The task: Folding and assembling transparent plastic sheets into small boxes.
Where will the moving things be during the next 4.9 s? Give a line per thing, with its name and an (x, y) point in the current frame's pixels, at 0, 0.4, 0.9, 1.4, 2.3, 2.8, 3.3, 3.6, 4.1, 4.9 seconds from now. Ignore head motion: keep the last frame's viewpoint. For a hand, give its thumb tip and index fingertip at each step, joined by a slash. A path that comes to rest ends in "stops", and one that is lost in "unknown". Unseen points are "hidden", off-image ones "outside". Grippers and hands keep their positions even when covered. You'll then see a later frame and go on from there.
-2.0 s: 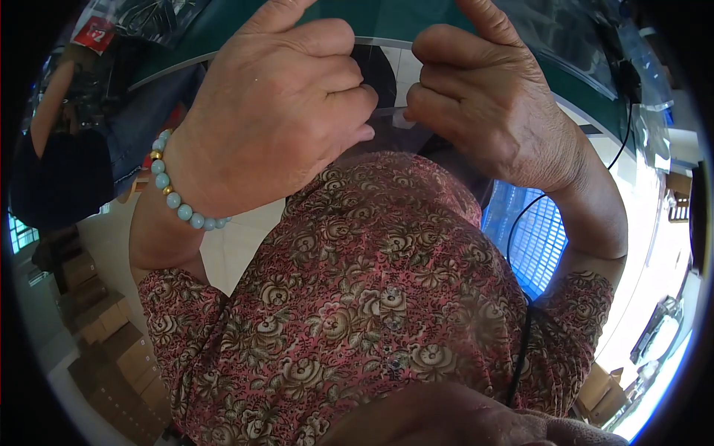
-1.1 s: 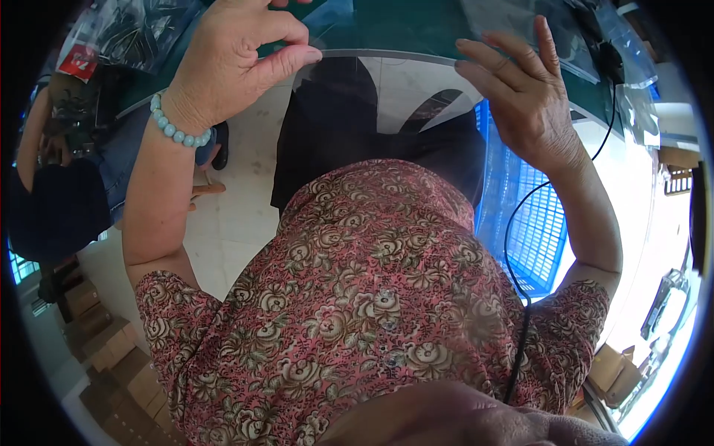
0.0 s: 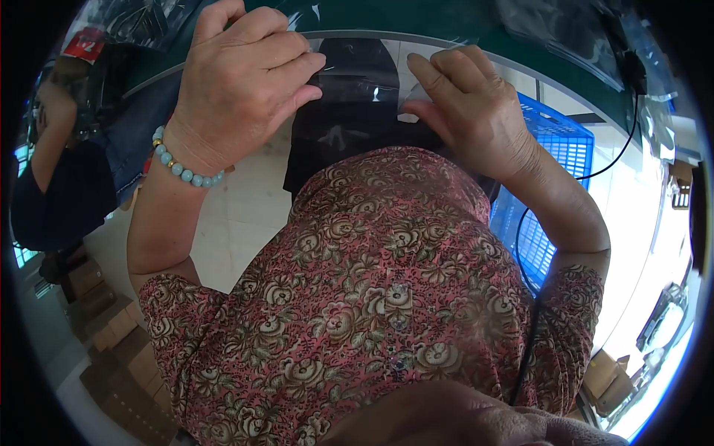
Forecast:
clear plastic folding box: (363, 98) (374, 105) (383, 112) (383, 106) (371, 110) (374, 106) (370, 139) (330, 165) (360, 114) (343, 88)
left hand: (308, 90)/(319, 58) (318, 102)/(316, 90) (355, 144)/(347, 101) (274, 122)/(307, 59) (286, 107)/(341, 51) (321, 124)/(343, 86) (287, 144)/(307, 36) (183, 158)/(206, 47) (284, 75)/(256, 10) (284, 82)/(283, 46)
right hand: (419, 110)/(414, 67) (434, 107)/(437, 95) (411, 131)/(391, 105) (479, 107)/(472, 69) (422, 123)/(406, 85) (409, 131)/(404, 97) (426, 172)/(426, 163) (475, 175)/(461, 164) (486, 85)/(457, 35) (406, 96)/(396, 64)

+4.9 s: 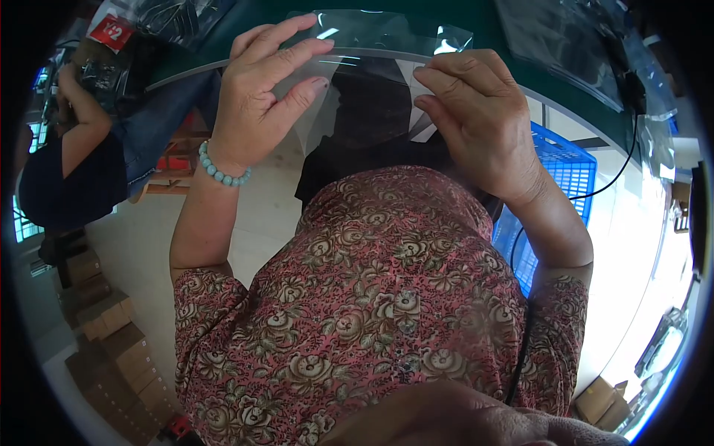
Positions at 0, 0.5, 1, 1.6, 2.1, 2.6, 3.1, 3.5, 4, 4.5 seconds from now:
clear plastic folding box: (374, 89) (389, 96) (413, 92) (415, 118) (404, 91) (460, 119) (472, 116) (434, 119) (436, 124) (442, 113)
left hand: (320, 79)/(324, 47) (339, 100)/(330, 97) (356, 135)/(356, 119) (355, 162)/(367, 154) (370, 133)/(369, 114) (409, 133)/(421, 98) (376, 102)/(412, 89) (406, 60)/(406, 41) (338, 163)/(340, 157) (341, 135)/(356, 109)
right hand: (427, 101)/(421, 71) (450, 105)/(443, 99) (466, 98)/(457, 77) (444, 82)/(411, 37) (448, 69)/(425, 34) (481, 51)/(467, 53) (497, 27)/(474, 34) (455, 67)/(443, 44) (473, 88)/(469, 54) (515, 89)/(505, 42)

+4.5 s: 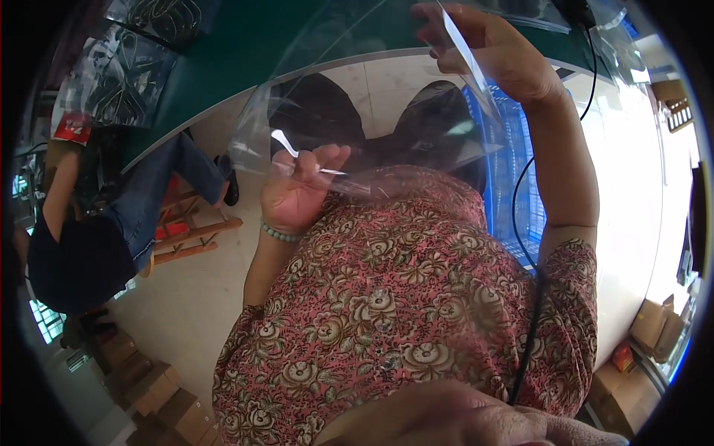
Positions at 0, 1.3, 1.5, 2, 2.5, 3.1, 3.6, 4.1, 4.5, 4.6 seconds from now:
clear plastic folding box: (374, 111) (354, 124) (334, 131) (354, 134) (359, 135) (366, 151) (346, 156) (357, 153) stops
left hand: (291, 167)/(294, 139) (417, 52)/(411, 41) (409, 42)/(401, 30) (376, 119)/(372, 115) (381, 105)/(381, 92) (381, 101)/(377, 89) (362, 102)/(374, 89) (379, 110)/(385, 100) (399, 113)/(403, 105) (403, 116)/(406, 105)
right hand: (436, 57)/(414, 11) (450, 19)/outside (416, 19)/outside (389, 76)/(376, 43) (410, 78)/(395, 48) (409, 79)/(397, 87) (384, 99)/(382, 92) (401, 111)/(399, 99) (431, 124)/(414, 103) (443, 131)/(422, 109)

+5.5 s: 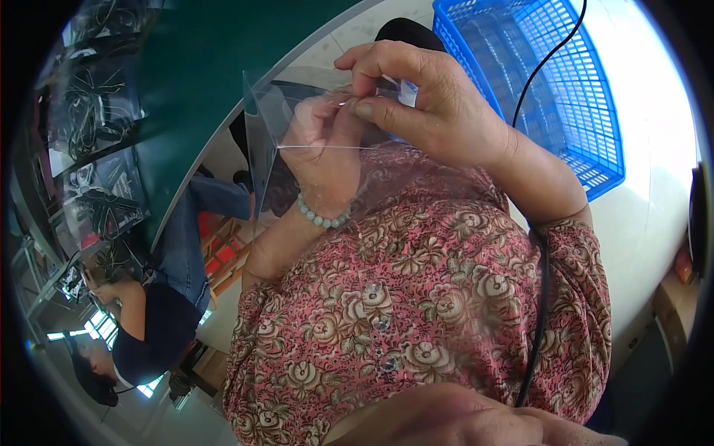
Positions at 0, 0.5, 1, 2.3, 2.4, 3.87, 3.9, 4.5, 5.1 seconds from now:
clear plastic folding box: (335, 151) (402, 94) (444, 34) (448, 58) (445, 60) hidden hidden hidden hidden
left hand: (353, 103)/(351, 94) (417, 55)/(425, 39) (406, 105)/(422, 95) (389, 148)/(397, 140) (390, 149)/(398, 141) outside outside outside outside
right hand: (366, 110)/(365, 95) (451, 99)/(450, 41) (492, 37)/(487, 39) (467, 47)/(465, 44) (468, 62)/(460, 45) outside outside outside outside

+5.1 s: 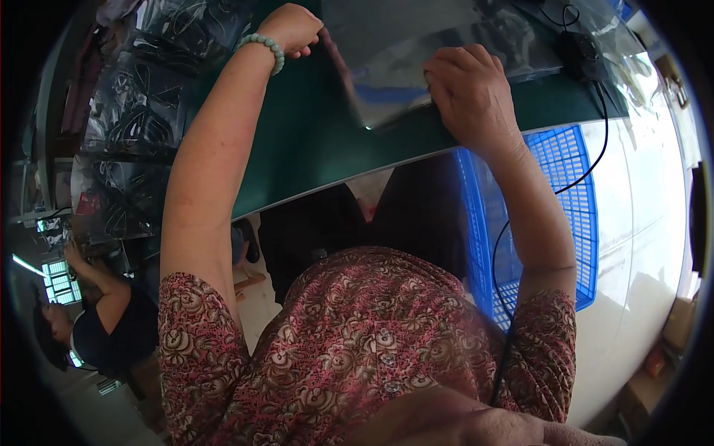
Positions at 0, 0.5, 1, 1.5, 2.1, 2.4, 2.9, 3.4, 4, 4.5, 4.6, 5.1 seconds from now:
clear creased plastic box sheet: (402, 50) (409, 50) (429, 29) outside (328, 56) (329, 45) (318, 92) (309, 105) (304, 99) (289, 86) (282, 86) (261, 120)
left hand: (316, 22)/(315, 28) (324, 2)/(324, 10) outside (112, 112)/(158, 5) (302, 148)/(271, 56) (290, 130)/(268, 52) (257, 120)/(266, 106) (295, 189)/(283, 180) (301, 134)/(299, 123) (294, 131)/(285, 115) (289, 129)/(276, 114) (258, 156)/(239, 139)
right hand: (440, 76)/(432, 65) (444, 78)/(438, 67) (463, 59)/(458, 50) outside (429, 39)/(417, 2) (418, 31)/(418, 6) (374, 75)/(377, 75) (374, 76)/(378, 83) (360, 97)/(350, 63) (350, 104)/(340, 89) (346, 98)/(336, 85) (332, 115)/(312, 100)

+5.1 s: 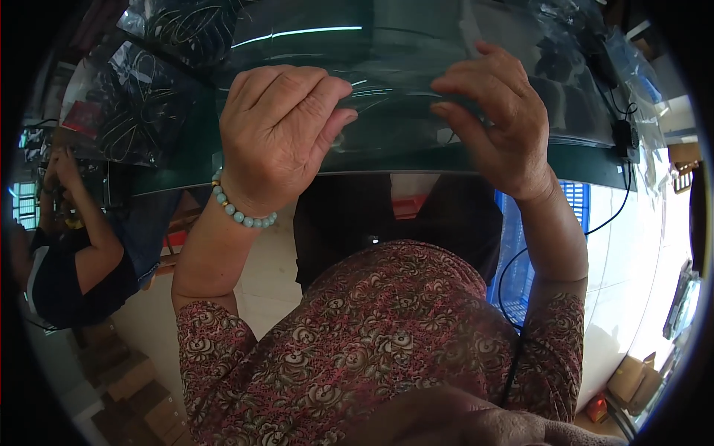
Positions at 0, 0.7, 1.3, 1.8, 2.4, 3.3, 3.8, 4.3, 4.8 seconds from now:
clear creased plastic box sheet: (374, 78) (407, 109) (392, 97) (382, 116) (399, 122) (361, 106) (357, 97) (414, 247) (380, 288)
left hand: (348, 113)/(344, 85) (357, 88)/(359, 69) (377, 144)/(389, 120) (395, 177)/(406, 143) (429, 216)/(455, 195) (417, 234)/(429, 200) (305, 193)/(327, 184) (298, 319)/(308, 297) (323, 343)/(248, 318)
right hand: (443, 105)/(441, 84) (469, 91)/(468, 78) (446, 138)/(450, 131) (354, 90)/(343, 54) (359, 64)/(354, 32) (394, 33)/(398, 14) (460, 36)/(468, 56) (523, 181)/(500, 207) (367, 307)/(349, 318)

